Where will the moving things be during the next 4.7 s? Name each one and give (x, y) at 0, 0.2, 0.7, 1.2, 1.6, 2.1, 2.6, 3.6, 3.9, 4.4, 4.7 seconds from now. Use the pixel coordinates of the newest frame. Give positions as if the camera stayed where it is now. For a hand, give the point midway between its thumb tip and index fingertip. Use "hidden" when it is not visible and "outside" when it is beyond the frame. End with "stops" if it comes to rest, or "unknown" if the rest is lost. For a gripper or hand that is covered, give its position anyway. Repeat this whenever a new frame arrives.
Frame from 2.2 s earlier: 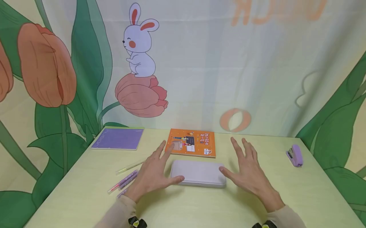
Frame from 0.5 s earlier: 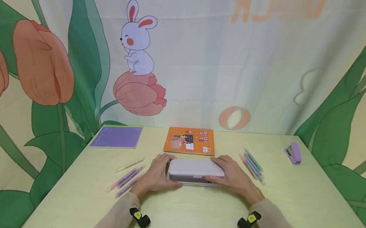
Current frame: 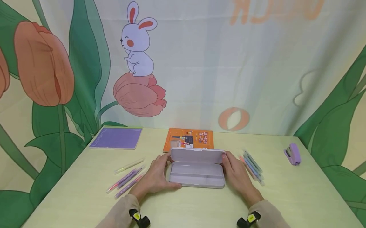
pale yellow pen: (129, 166) (129, 166) (129, 166) (129, 166) (129, 166) (129, 166) (129, 166) (129, 166) (130, 163) (153, 154) (180, 154)
left hand: (179, 164) (178, 163) (178, 160) (177, 161) (178, 160) (175, 159) (139, 149) (126, 165) (129, 162) (150, 152) (173, 152)
right hand: (219, 155) (217, 155) (218, 151) (214, 164) stops

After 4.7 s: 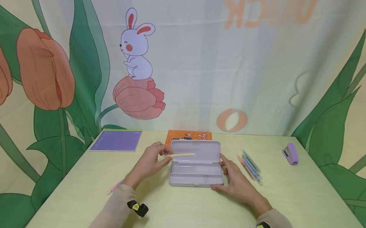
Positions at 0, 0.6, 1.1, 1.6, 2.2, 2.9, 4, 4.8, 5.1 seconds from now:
pale yellow pen: (179, 155) (195, 168) stops
light purple pen with pink end: (116, 187) (116, 187) (116, 187) (116, 187) (116, 187) (116, 187) (119, 176) (153, 162) (173, 161)
left hand: (172, 153) (188, 161) (189, 160) (185, 157) (150, 148) (129, 167) (128, 171) (160, 159) (177, 159)

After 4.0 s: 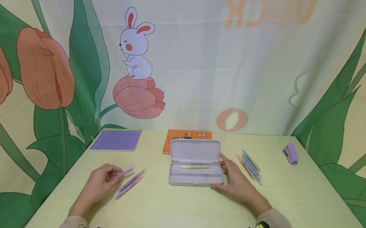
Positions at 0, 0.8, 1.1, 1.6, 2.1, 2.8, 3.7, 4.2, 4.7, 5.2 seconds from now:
light purple pen with pink end: (119, 175) (153, 162) (173, 160) (192, 163) (198, 166) (195, 172) stops
left hand: (128, 170) (160, 159) (177, 158) (194, 160) (197, 161) (195, 159) (156, 150) (139, 160) (140, 169) (138, 171)

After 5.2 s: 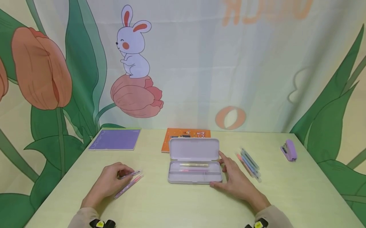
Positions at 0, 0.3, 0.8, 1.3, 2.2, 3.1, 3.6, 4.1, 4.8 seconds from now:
dark purple pen: (128, 176) (129, 173) (138, 165) (163, 158) (195, 162) (192, 168) stops
left hand: (137, 170) (137, 167) (148, 160) (170, 155) (197, 158) (194, 155) (183, 154) (166, 154) (141, 173)

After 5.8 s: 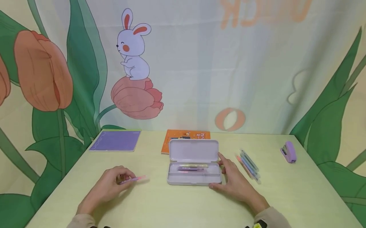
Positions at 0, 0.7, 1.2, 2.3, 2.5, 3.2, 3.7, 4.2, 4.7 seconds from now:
purple and coral pink pen: (132, 181) (170, 162) (192, 164) (193, 170) stops
left hand: (139, 175) (173, 159) (192, 161) (169, 161) (170, 165) (174, 167) stops
right hand: (211, 164) (211, 164) (211, 164) (211, 164) (211, 164) (211, 164) (211, 165) (212, 168) (248, 147)

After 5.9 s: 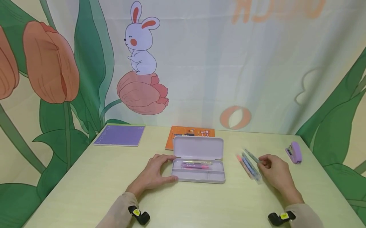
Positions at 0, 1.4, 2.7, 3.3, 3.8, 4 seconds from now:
gray-green pen: (254, 158) (204, 154) (199, 164) stops
right hand: (252, 159) (207, 152) (215, 145) (236, 140) (246, 149) (245, 154)

